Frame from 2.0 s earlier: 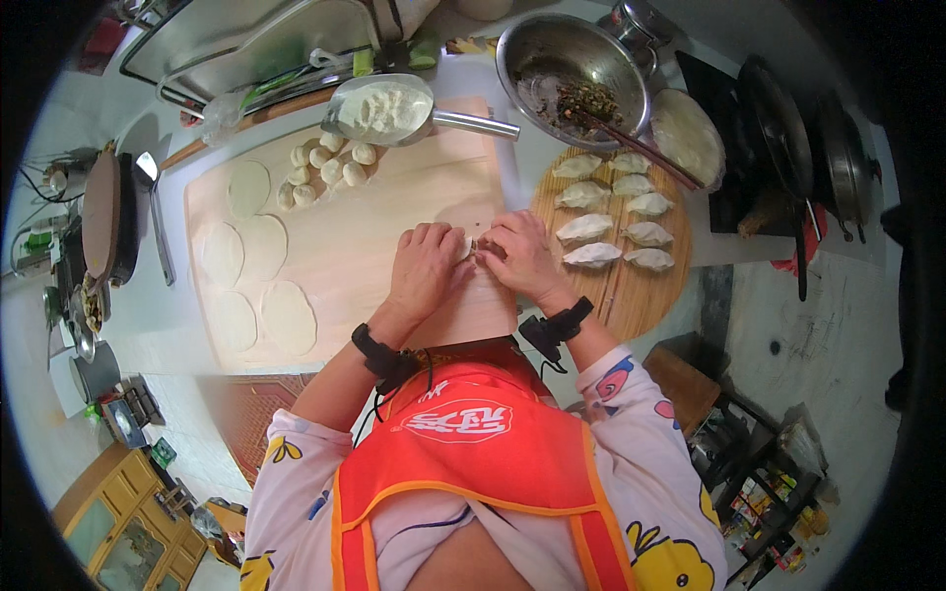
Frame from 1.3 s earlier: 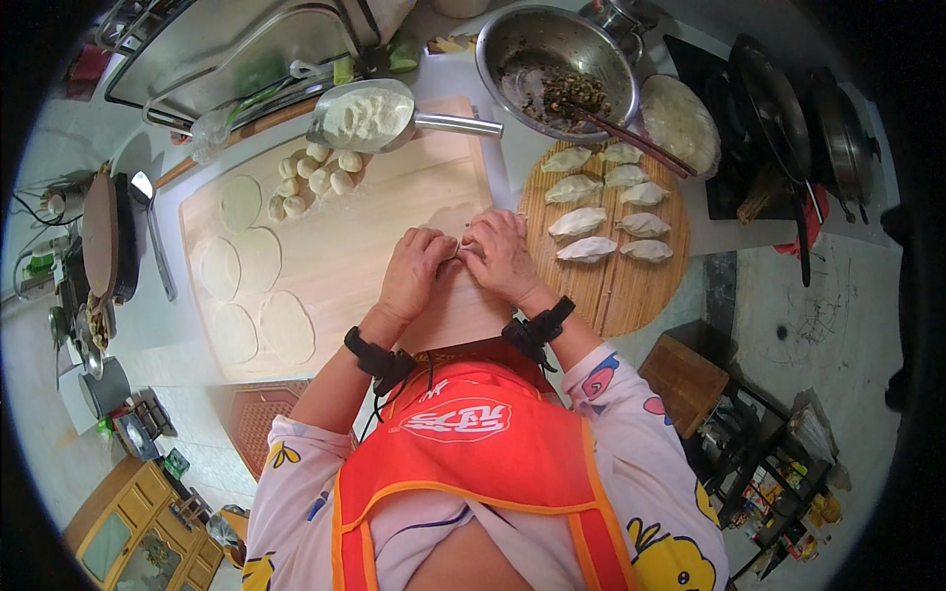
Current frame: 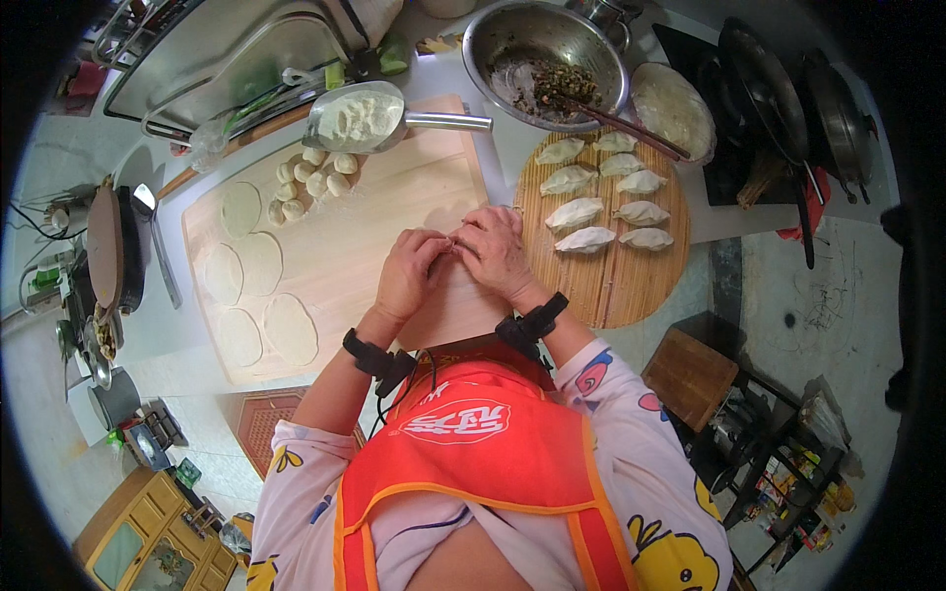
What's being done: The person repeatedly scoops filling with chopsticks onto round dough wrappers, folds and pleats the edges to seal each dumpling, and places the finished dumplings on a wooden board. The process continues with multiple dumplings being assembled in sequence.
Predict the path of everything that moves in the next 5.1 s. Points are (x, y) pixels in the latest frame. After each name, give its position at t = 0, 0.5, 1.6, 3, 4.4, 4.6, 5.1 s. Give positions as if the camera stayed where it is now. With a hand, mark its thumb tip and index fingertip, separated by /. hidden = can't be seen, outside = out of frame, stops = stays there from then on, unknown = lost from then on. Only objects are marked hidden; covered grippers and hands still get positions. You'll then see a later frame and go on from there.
folded dumpling: (449, 242) (451, 241) (391, 271) (390, 264) (424, 249) (422, 244) (432, 245)
left hand: (446, 259)/(448, 245) (437, 262)/(443, 244) (404, 280)/(389, 257) (408, 270)/(401, 260) (419, 269)/(425, 246) (416, 263)/(423, 242) (398, 265)/(406, 244)
right hand: (458, 248)/(460, 239) (464, 249)/(461, 238) (432, 273)/(419, 247) (432, 267)/(420, 252) (456, 254)/(455, 243) (456, 254)/(454, 241) (448, 252)/(443, 240)

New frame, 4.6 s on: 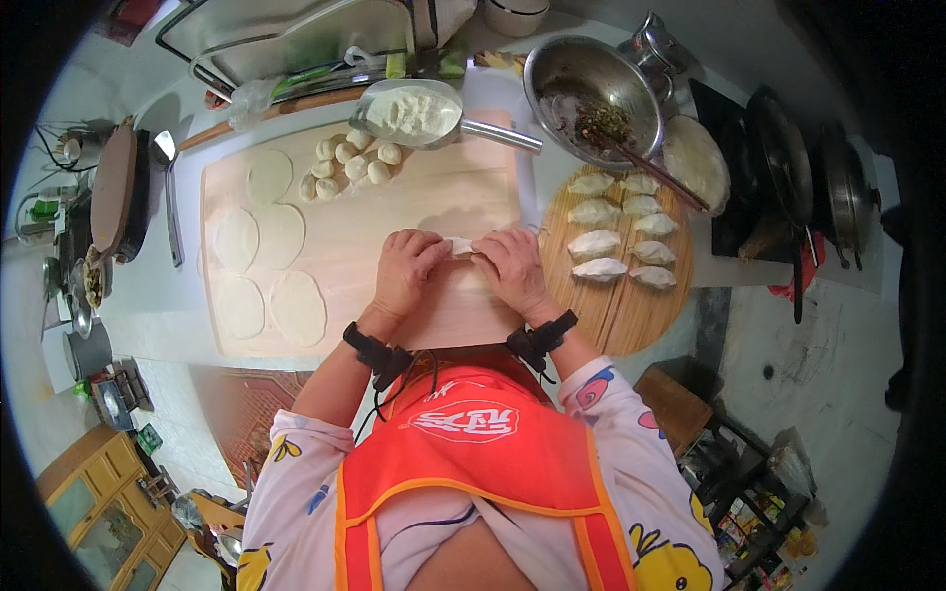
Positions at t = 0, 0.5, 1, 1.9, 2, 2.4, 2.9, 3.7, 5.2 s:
folded dumpling: (460, 245) (468, 249) (582, 284) (694, 258) (696, 255) (688, 239) (688, 239) (688, 239) hidden
round dough wrapper: (299, 307) (299, 307) (299, 307) (299, 307) (299, 307) (299, 307) (310, 310) (431, 273) (447, 233)
pair of brown chopsticks: (653, 171) (653, 171) (653, 171) (653, 171) (653, 171) (653, 171) (653, 171) (653, 171) (654, 147)
left hand: (438, 265)/(449, 245) (419, 263)/(431, 244) (526, 281)/(538, 269) (669, 233)/(677, 234) (666, 229)/(674, 226) (590, 258)/(599, 250) (316, 254)/(308, 242) (416, 270)/(420, 261) (552, 143)/(536, 131)
right hand: (478, 262)/(479, 249) (470, 259)/(468, 247) (566, 286)/(565, 280) (665, 272)/(669, 268) (666, 275)/(671, 270) (649, 275)/(651, 275) (483, 253)/(490, 249) (427, 291)/(428, 255) (630, 130)/(629, 128)

